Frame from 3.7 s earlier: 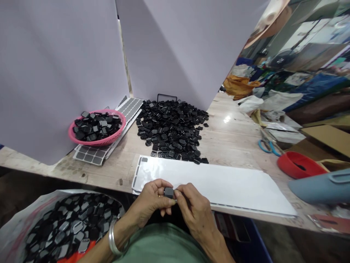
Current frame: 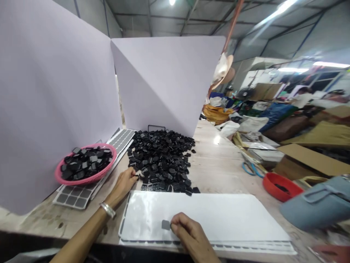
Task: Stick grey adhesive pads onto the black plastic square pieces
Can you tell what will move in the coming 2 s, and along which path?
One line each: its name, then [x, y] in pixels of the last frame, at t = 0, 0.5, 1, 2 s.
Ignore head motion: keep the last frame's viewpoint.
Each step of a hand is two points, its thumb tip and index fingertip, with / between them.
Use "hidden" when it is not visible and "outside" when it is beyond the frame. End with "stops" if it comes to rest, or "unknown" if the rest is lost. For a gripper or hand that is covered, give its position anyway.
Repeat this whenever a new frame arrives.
grey adhesive pad: [166, 225] [159, 250] [174, 239] [169, 233]
black plastic square piece: [137, 174] [161, 230] [166, 232] [169, 235]
left hand: [137, 175]/[135, 176] [162, 224]/[161, 218] [171, 242]/[170, 224] [172, 246]/[172, 227]
right hand: [172, 222]/[174, 230] [167, 245]/[159, 227] [183, 240]/[177, 229] [181, 238]/[172, 233]

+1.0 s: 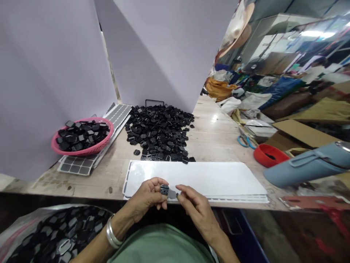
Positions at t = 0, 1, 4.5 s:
white backing sheet: [194, 179] [194, 179] [205, 201]
left hand: [169, 196]/[168, 184] [169, 199]/[169, 186] [142, 194]/[145, 184]
right hand: [180, 195]/[174, 188] [177, 193]/[170, 190] [259, 255]/[253, 250]

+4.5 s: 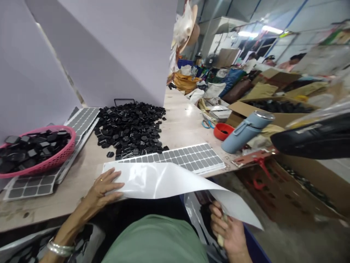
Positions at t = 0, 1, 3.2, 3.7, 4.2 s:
white backing sheet: [175, 181] [172, 201] [210, 219] stops
blue plastic bin: [220, 228] [220, 228] [220, 228] [221, 224] [222, 220]
left hand: [120, 194]/[123, 184] [125, 190]/[132, 189] unknown
right hand: [221, 209]/[218, 208] [234, 212]/[235, 218] [218, 242]/[217, 245] unknown

